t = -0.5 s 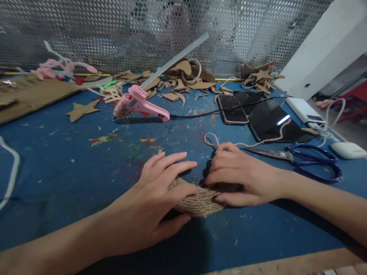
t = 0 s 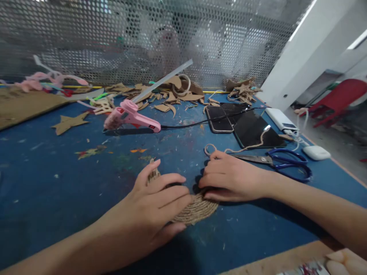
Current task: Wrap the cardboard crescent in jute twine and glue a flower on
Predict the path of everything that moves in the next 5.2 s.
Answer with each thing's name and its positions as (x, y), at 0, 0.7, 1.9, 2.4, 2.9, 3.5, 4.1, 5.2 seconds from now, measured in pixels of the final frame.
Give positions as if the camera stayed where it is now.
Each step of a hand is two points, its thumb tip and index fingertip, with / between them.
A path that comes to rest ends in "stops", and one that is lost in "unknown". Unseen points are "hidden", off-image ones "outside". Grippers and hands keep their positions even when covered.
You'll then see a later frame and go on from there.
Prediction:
twine-covered cardboard crescent: (192, 212) (191, 206) (169, 192) (136, 203) (140, 201) (142, 199) stops
pink hot glue gun: (128, 117) (128, 117) (124, 118) (147, 106) (201, 190) (197, 199) (193, 186) (193, 176)
strand of jute twine: (229, 150) (236, 146) (158, 203) stops
left hand: (181, 217)/(197, 203) (178, 212)/(197, 200) (204, 237)/(215, 215) (131, 238)/(143, 200) (149, 243)/(142, 170) (150, 239)/(147, 177) (149, 240)/(147, 174) (149, 234)/(147, 173)
right hand: (205, 195)/(201, 190) (256, 112)/(259, 114) (141, 130)/(148, 108) (149, 122)/(154, 119) (200, 183)/(192, 182) (190, 180)/(195, 184) (188, 169)/(199, 175) (193, 163)/(204, 170)

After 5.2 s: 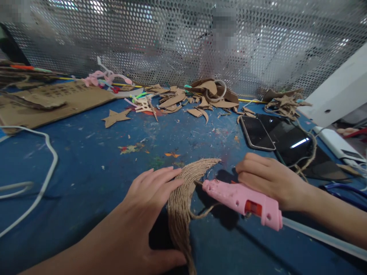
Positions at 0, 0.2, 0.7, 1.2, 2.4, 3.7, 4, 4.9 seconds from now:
twine-covered cardboard crescent: (179, 205) (180, 204) (179, 202) (179, 205) (201, 200) (202, 198) stops
pink hot glue gun: (244, 200) (245, 200) (259, 179) (165, 119) (172, 123) stops
strand of jute twine: (208, 211) (208, 211) (208, 211) (208, 211) (295, 184) (295, 186) (298, 186) (298, 184)
left hand: (183, 250)/(187, 181) (181, 251)/(186, 180) (182, 251)/(187, 178) (192, 249)/(177, 174) (202, 218)/(214, 176) (203, 203)/(216, 178) (204, 203)/(215, 177) (202, 205)/(210, 174)
right hand: (245, 184)/(247, 190) (246, 181)/(250, 191) (252, 169)/(255, 177) (160, 126)/(175, 130) (226, 220)/(225, 225) (227, 223)/(224, 217) (225, 220)/(228, 219) (233, 225)/(232, 216)

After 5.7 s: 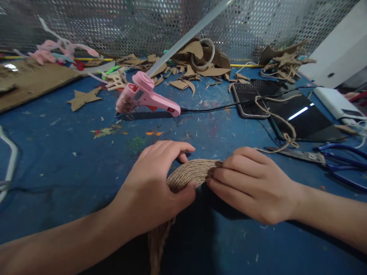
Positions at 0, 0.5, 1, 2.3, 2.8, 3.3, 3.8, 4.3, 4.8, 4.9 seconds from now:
twine-covered cardboard crescent: (181, 177) (180, 181) (176, 177) (153, 243) (159, 239) (177, 218) stops
pink hot glue gun: (143, 95) (143, 95) (143, 95) (134, 96) (115, 15) (181, 105) (257, 207) (257, 209) (260, 218) (261, 219)
strand of jute twine: (287, 141) (291, 145) (296, 146) (211, 155) stops
left hand: (185, 178)/(194, 152) (189, 181)/(193, 164) (190, 179)/(190, 162) outside/(200, 196) outside/(200, 192) (176, 260)/(194, 166) (177, 256)/(196, 164) (179, 255)/(196, 164) (177, 252)/(196, 164) unknown
right hand: (217, 189)/(217, 191) (215, 188)/(213, 189) (207, 176)/(210, 180) (145, 106)/(151, 91) (92, 29)/(95, 35) unknown

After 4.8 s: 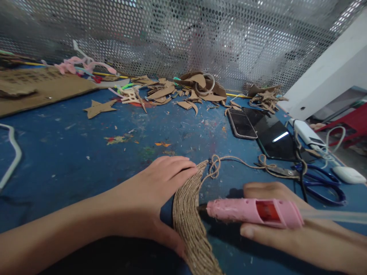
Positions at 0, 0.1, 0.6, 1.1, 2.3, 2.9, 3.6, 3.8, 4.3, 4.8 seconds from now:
twine-covered cardboard crescent: (186, 218) (186, 218) (187, 221) (187, 224) (226, 242) (225, 235) (225, 240) (226, 243) (225, 242) (227, 239)
pink hot glue gun: (255, 212) (256, 212) (243, 109) (134, 110) (144, 114) stops
strand of jute twine: (215, 165) (215, 165) (215, 165) (215, 165) (272, 160) (259, 163) stops
right hand: (237, 225)/(244, 232) (238, 230)/(237, 233) (223, 123)/(210, 116) (126, 121)/(142, 120) (228, 202)/(215, 190) (219, 200)/(215, 204) (224, 211)/(221, 219) (227, 216)/(224, 224) (234, 225)/(227, 223) (237, 223)/(228, 224)

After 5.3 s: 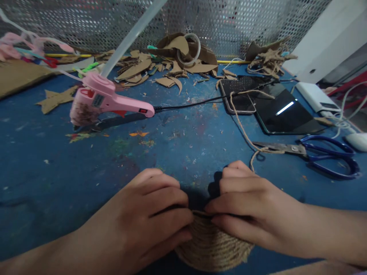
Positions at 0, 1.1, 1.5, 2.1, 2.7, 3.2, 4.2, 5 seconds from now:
twine-covered cardboard crescent: (209, 244) (208, 248) (207, 250) (207, 252) (209, 249) (198, 250) (176, 253) (114, 185)
strand of jute twine: (254, 149) (253, 150) (253, 149) (254, 150) (248, 150) (211, 179) (215, 141) (215, 135)
left hand: (193, 225)/(197, 224) (189, 217)/(192, 226) (194, 220)/(198, 224) (193, 219)/(194, 220) outside/(198, 223) unknown
right hand: (216, 222)/(208, 221) (225, 223)/(212, 232) (226, 224)/(212, 236) (220, 230)/(222, 237) (225, 239)/(218, 235) (234, 196)/(223, 177) (230, 115)/(230, 116) (176, 66)/(179, 62)

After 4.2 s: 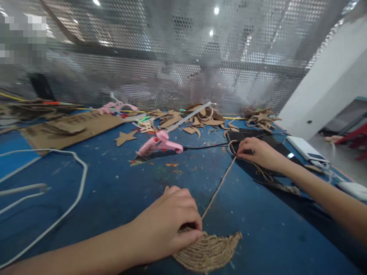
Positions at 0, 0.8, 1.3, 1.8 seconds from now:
twine-covered cardboard crescent: (202, 253) (162, 195) (182, 209) (207, 227)
left hand: (199, 235)/(198, 238) (207, 236)/(201, 228) unknown
right hand: (237, 155)/(238, 156) (200, 122)/(202, 119) (221, 122)/(222, 118) (225, 136)/(226, 135)

